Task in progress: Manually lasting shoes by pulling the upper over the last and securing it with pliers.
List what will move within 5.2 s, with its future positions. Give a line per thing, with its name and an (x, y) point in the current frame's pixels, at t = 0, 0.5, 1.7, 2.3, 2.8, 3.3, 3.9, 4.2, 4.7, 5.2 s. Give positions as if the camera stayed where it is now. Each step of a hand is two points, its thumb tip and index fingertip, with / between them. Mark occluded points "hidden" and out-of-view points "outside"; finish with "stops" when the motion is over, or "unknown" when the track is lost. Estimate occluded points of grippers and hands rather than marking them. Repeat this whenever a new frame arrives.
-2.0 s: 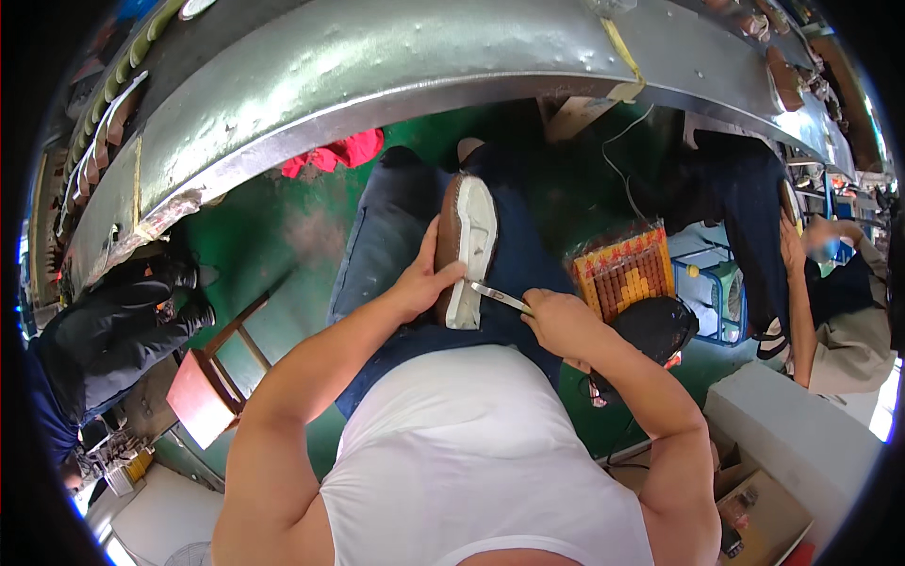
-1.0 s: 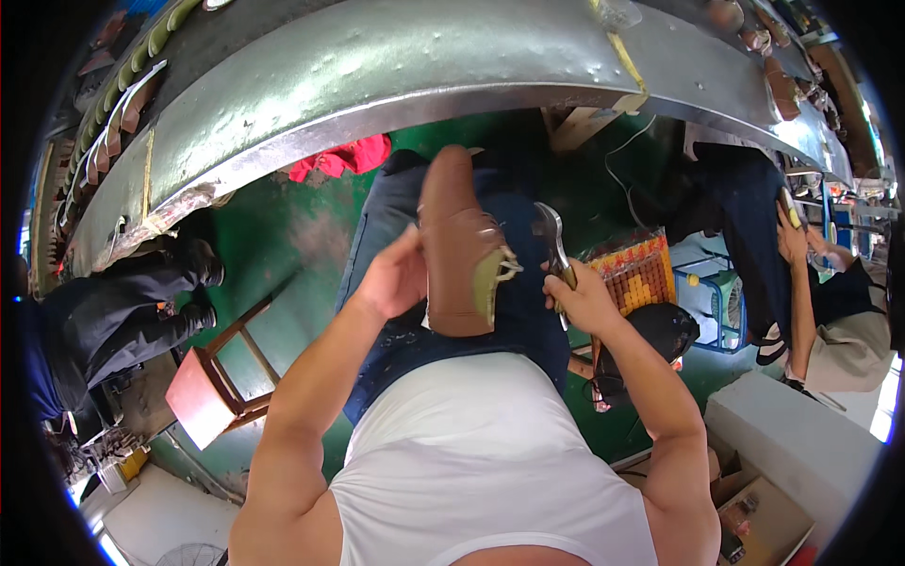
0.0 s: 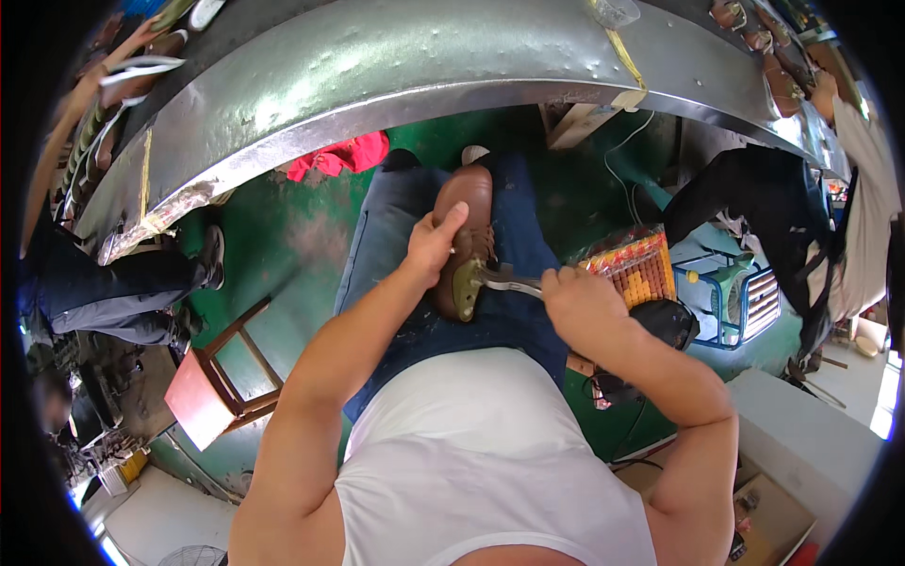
metal lasting pliers: (515, 284) (584, 212) (495, 22) (482, 18) (480, 8) (481, 125) (471, 199) (462, 191) (522, 204) (483, 223)
brown leather shoe on a last: (462, 241) (423, 134) outside outside stops
brown leather shoe on a last: hidden outside outside outside (292, 15) (267, 87) (434, 247) (448, 245) stops
brown leather shoe on a last: hidden outside outside outside (258, 2) (208, 94) stops
left hand: (460, 204)/(461, 210) (366, 98)/(415, 106) outside outside (239, 32)/(219, 61) (298, 30)/(272, 19) (423, 229)/(418, 173) (445, 209)/(446, 173) (439, 191)/(439, 165) (442, 202)/(444, 175)
right hand: (565, 305)/(562, 287) (592, 254)/(589, 225) (508, 19)/outside (512, 27)/(519, 9) (507, 23)/(516, 2) (485, 151)/(501, 139) (452, 251)/(463, 220) (474, 214)/(466, 182) (512, 246)/(510, 234) (487, 256)/(490, 250)

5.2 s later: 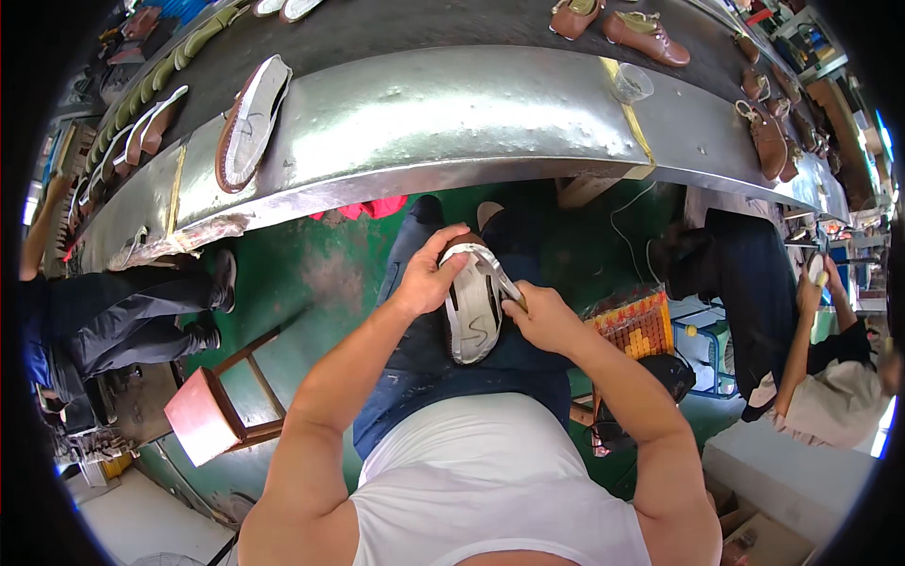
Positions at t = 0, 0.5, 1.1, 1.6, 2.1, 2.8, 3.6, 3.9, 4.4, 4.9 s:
metal lasting pliers: (502, 280) (520, 269) (514, 277) (508, 325) (497, 328) (517, 279) (558, 285) (514, 316) (490, 304) (509, 318)
brown leather shoe on a last: (471, 300) (472, 296) (477, 304) (490, 303) (477, 294) (488, 291) (478, 316) (481, 311) (473, 308) (484, 308)
left hand: (465, 259)/(468, 233) (469, 250)/(470, 231) (445, 320)/(468, 279) (471, 346)/(456, 291) (446, 296)/(448, 286) (482, 321)/(489, 282) (490, 281)/(489, 276) (461, 295)/(461, 296) (449, 276)/(475, 279) (476, 277)/(484, 271)
right hand: (504, 311)/(506, 305) (521, 313)/(530, 316) (506, 319)/(526, 301) (531, 342)/(521, 312) (524, 340)/(524, 327) (512, 287)/(526, 286) (549, 324)/(547, 314) (529, 346)/(528, 333) (498, 328)/(510, 327) (509, 330)/(504, 344)

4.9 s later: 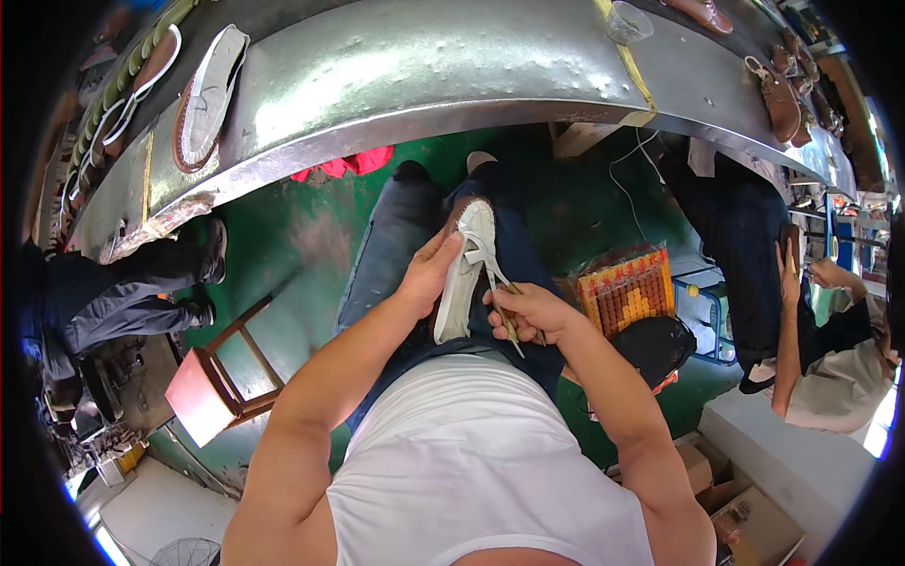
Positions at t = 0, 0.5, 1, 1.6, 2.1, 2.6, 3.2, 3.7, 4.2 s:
metal lasting pliers: (495, 277) (496, 233) (491, 294) (501, 301) (495, 315) (520, 315) (530, 264) (525, 260) (519, 254)
brown leather shoe on a last: (464, 269) (468, 270) (460, 270) (464, 271) (468, 269) (471, 264) (384, 177) outside outside
brown leather shoe on a last: (209, 98) (209, 98) (209, 98) (209, 98) (209, 98) (209, 98) (209, 98) (209, 98) (285, 200)
left hand: (458, 234)/(468, 226) (478, 241)/(478, 237) (468, 240)/(473, 238) (473, 260)/(472, 238) (467, 264)/(458, 234) (467, 303)/(441, 255) (344, 239)/(355, 166) outside (236, 142)/(256, 104)
right hand: (495, 290)/(490, 305) (504, 251)/(524, 262) (519, 313)/(516, 286) (515, 320)/(526, 320) (530, 332)/(530, 322) (534, 340)/(541, 349) (529, 283)/(525, 294) (527, 276)/(518, 291) (517, 279)/(516, 286)

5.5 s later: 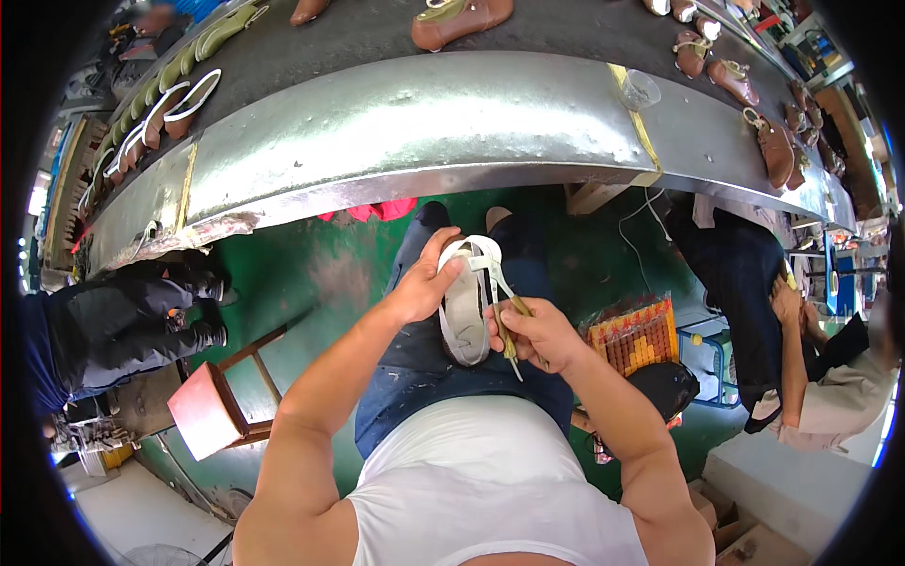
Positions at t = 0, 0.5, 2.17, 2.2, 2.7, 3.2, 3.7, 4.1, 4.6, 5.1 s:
metal lasting pliers: (498, 290) (498, 290) (504, 273) (504, 274) (506, 319) (503, 322) (524, 282) (507, 266) (504, 283) (548, 292)
brown leather shoe on a last: (468, 300) (465, 303) (469, 299) (469, 300) (491, 298) (485, 293) (488, 295) (488, 299) (485, 299) (469, 275)
left hand: (457, 257)/(457, 231) (456, 254)/(459, 235) (453, 317)/(463, 273) (453, 317)/(464, 273) (478, 341)/(465, 295) (448, 278)/(456, 275) (482, 299)/(479, 262) (489, 321)/(480, 268) (485, 341)/(467, 296) (439, 312)/(424, 262)
right hand: (500, 315)/(490, 321) (506, 327)/(503, 321) (486, 314)/(510, 294) (490, 312)/(511, 292) (529, 333)/(529, 319) (523, 338)/(525, 321) (541, 305)/(549, 299) (514, 281)/(532, 285) (512, 296)/(529, 304) (548, 309)/(546, 328)

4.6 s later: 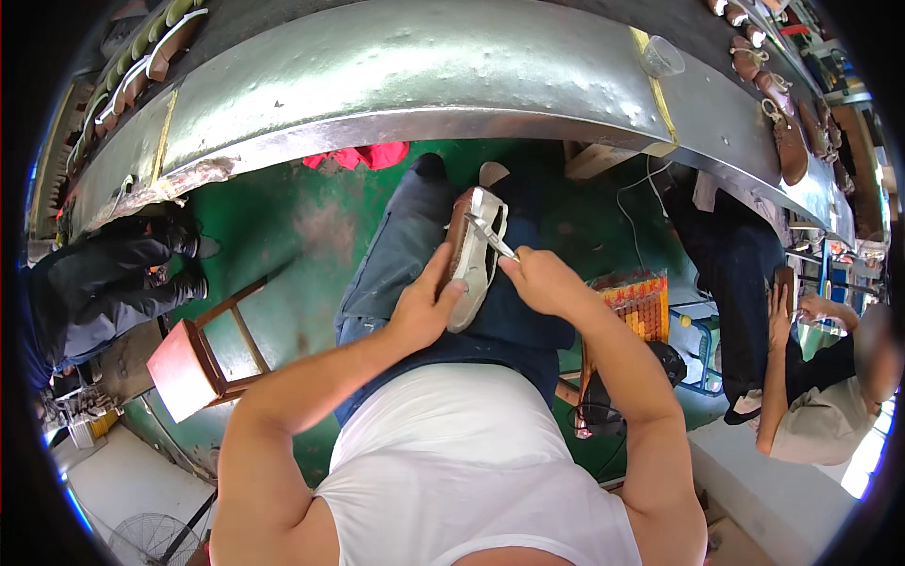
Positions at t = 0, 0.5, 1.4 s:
metal lasting pliers: (496, 242) (542, 256) (512, 272)
brown leather shoe on a last: (474, 258) (460, 231) (484, 270)
left hand: (471, 303)/(455, 253) (424, 269)/(410, 214) (468, 263)/(459, 268)
right hand: (503, 257)/(520, 266) (542, 274)/(537, 294) (522, 293)/(529, 312)

